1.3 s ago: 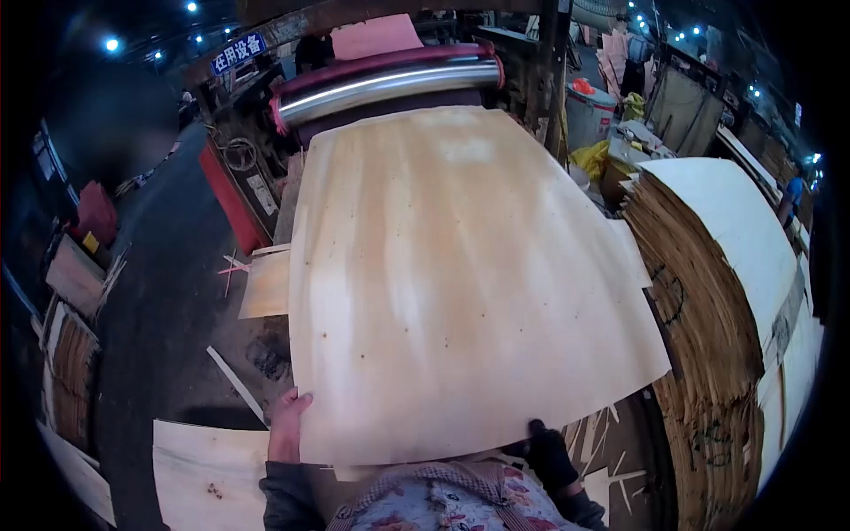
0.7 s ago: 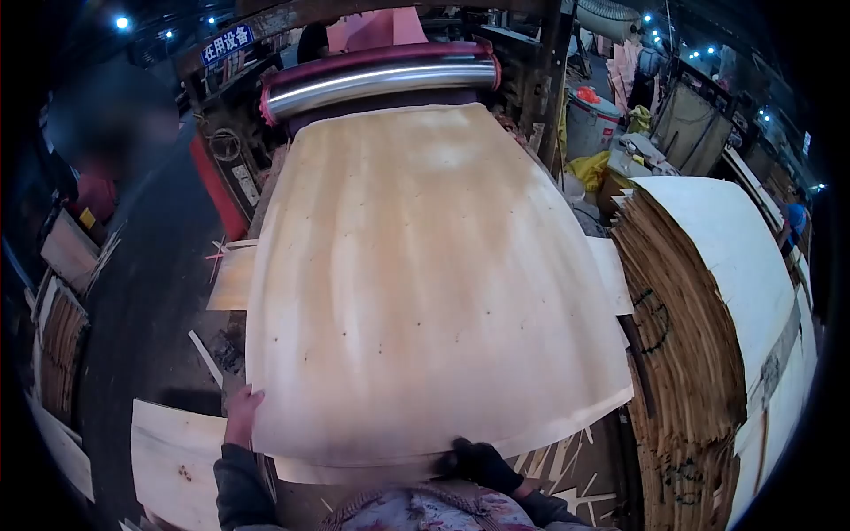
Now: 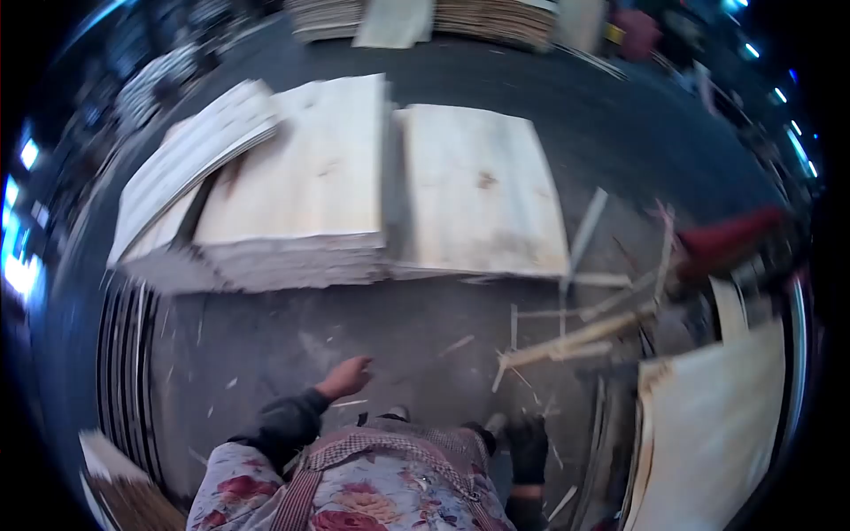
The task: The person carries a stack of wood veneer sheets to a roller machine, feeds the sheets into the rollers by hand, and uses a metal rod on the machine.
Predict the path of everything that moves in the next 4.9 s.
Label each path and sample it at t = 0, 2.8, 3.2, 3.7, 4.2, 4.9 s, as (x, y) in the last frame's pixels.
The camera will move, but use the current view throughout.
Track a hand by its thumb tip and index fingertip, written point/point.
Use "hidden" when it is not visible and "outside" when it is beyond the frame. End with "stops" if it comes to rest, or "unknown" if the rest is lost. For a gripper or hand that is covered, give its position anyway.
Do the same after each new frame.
stack of knotty veneer sheets: (186, 159) (151, 212) (154, 196) (153, 165) (155, 184) (137, 209)
left hand: (373, 375)/(374, 359) (125, 298)/(130, 299) (119, 306)/(126, 309) (117, 279)/(122, 286) (116, 282)/(117, 286) (101, 263)/(104, 265)
right hand: (540, 425)/(532, 420) (208, 228)/(206, 231) (245, 163)/(252, 157) (187, 154)/(185, 160) (266, 163)/(269, 165) (308, 221)/(313, 219)

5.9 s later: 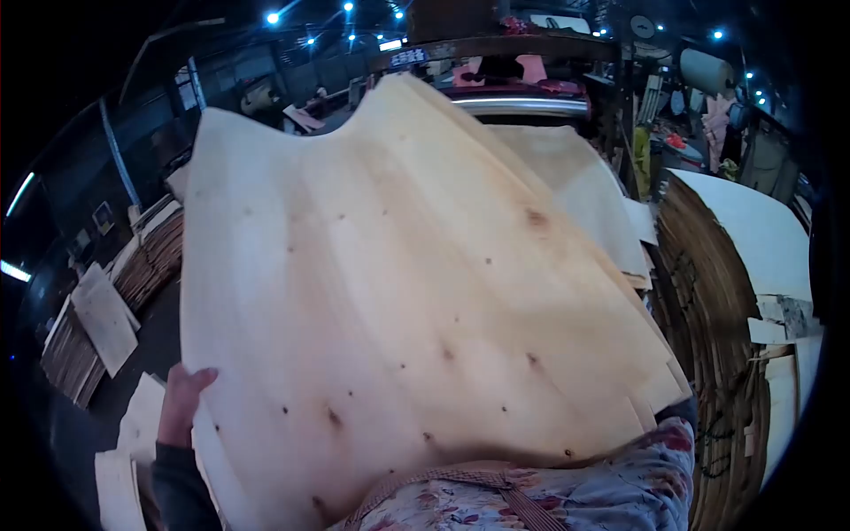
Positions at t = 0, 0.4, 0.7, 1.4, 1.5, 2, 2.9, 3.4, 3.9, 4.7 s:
stack of knotty veneer sheets: (405, 299) (510, 208) (520, 203) (521, 196) (520, 194) (500, 210) (500, 210) (500, 210) (500, 210) (507, 207)
knotty veneer sheet: hidden hidden (496, 117) (522, 169) (520, 165) (467, 108) (488, 104) (506, 105) (479, 99) hidden
pale veneer sheet with small knots: hidden hidden hidden hidden hidden (456, 206) (456, 206) (456, 206) (484, 165) (503, 184)
left hand: (214, 373)/(217, 360) (389, 178)/(388, 181) (415, 173)/(413, 175) (403, 217)/(402, 219) (399, 208)/(399, 208) (390, 146)/(391, 146) (405, 218)/(392, 213) (398, 217)/(391, 218) (384, 184)/(387, 178) (390, 212)/(391, 206)
right hand: (646, 350)/(645, 345) (647, 254)/(649, 253) (638, 206)/(641, 206) (661, 257)/(655, 254) (605, 242)/(596, 246) (503, 187)/(497, 202) (512, 171)/(508, 176) (507, 156)/(503, 157) (485, 213)/(476, 217) (496, 245)/(496, 243)

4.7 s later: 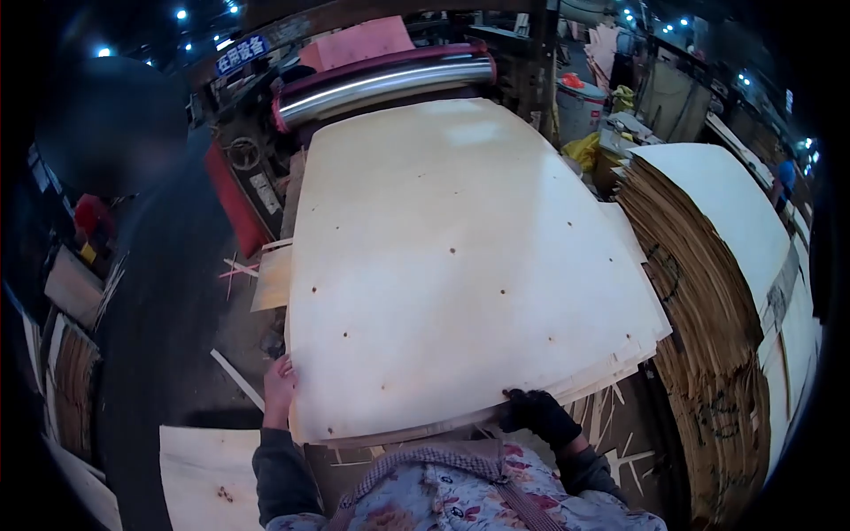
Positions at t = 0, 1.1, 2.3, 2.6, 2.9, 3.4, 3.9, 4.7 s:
stack of knotty veneer sheets: (452, 265) (438, 239) stops
pale veneer sheet with small knots: (452, 252) (435, 232) stops
long metal rod: hidden (679, 299) (695, 215) (724, 192) (696, 215) (651, 209) (614, 197) (621, 161)
left hand: (297, 372)/(290, 355) (393, 369)/(373, 357) (633, 305)/(626, 288) (642, 310)/(636, 294) (672, 284)/(660, 277) (680, 269)/(659, 262) (685, 287)/(664, 279) (668, 275)/(654, 277)
right hand: (510, 410)/(505, 399) (697, 341)/(701, 333) (725, 274)/(722, 275) (751, 231)/(743, 228) (720, 273)/(698, 265) (659, 240)/(646, 250) (588, 178)/(586, 177) (606, 141)/(603, 140)

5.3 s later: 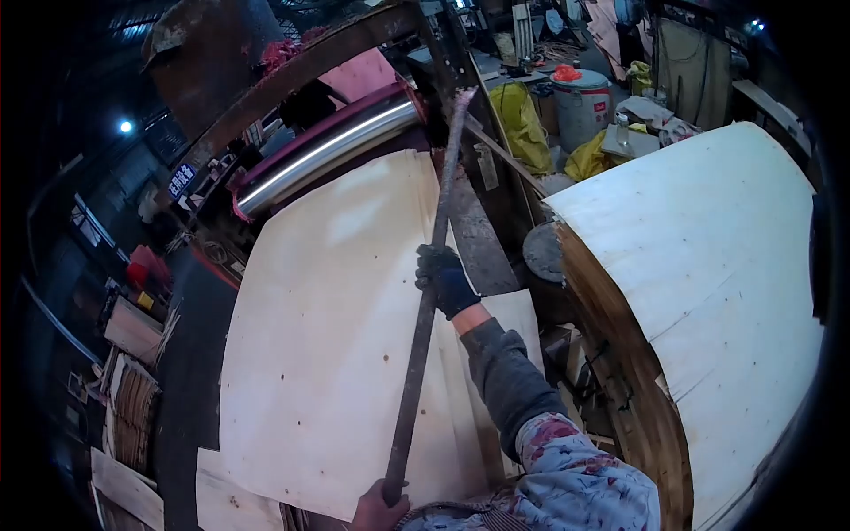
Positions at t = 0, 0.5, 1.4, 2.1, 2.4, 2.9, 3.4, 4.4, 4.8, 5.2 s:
long metal rod: (432, 285) (424, 302) (181, 501) (113, 436) (118, 439) (120, 397) (136, 316) (138, 285) (140, 268) (142, 263)
left hand: (401, 495)/(391, 479) (380, 514)/(378, 499) outside (93, 432)/(97, 420) (88, 433)/(85, 423) (91, 420)/(86, 413) (107, 344)/(104, 339) (111, 294)/(104, 291) (107, 269)/(106, 263) (103, 260)/(103, 256)
right hand: (424, 250)/(422, 251) (414, 284)/(414, 289) (136, 494)/(133, 486) (128, 446)/(121, 441) (134, 443)/(128, 437) (144, 381)/(138, 374) (156, 296)/(152, 293) (164, 278)/(162, 274) (167, 265)/(167, 263) (167, 261)/(167, 259)

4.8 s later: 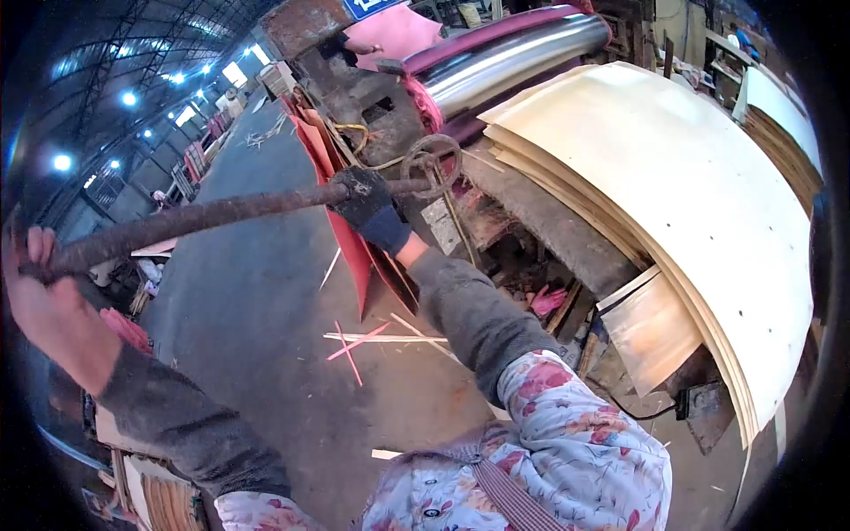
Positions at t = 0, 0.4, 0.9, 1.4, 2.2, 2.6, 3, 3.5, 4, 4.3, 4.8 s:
long metal rod: (219, 212) (223, 196) (250, 112) (253, 225) (290, 287) (357, 328) (316, 376) (457, 502) (726, 382) (785, 324) (814, 241)
right hand: (332, 199)/(335, 191) (320, 191)/(323, 183) (355, 165)/(357, 152) (349, 202)/(350, 198) (356, 235)/(350, 234) (382, 261)/(381, 260) (346, 343)/(329, 336) (655, 459)/(653, 445) unknown

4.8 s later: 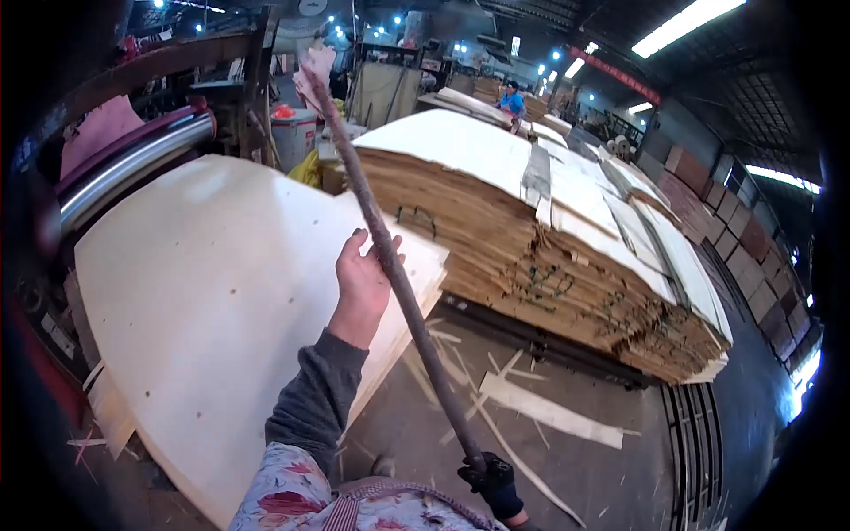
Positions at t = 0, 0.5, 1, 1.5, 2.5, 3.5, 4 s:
pale veneer sheet with small knots: (226, 285) (226, 285) (220, 305) (221, 297) (177, 214) hidden hidden
streaked veneer sheet with large knots: hidden hidden hidden hidden (253, 300) (213, 252) (192, 217)
long metal rod: (392, 265) (510, 133) (499, 180) stops
left hand: (360, 233)/(373, 227) (267, 299)/(251, 288) (216, 477)/(212, 484) (173, 486)/(162, 472) (213, 477)/(193, 479) (159, 459)/(140, 444) (216, 456)/(193, 459)
right hand: (460, 472)/(468, 464) (529, 202)/(534, 196) (402, 253)/(384, 259) (354, 399)/(345, 409) (222, 289)/(214, 298) (341, 344)/(338, 333) (232, 258)/(233, 265)

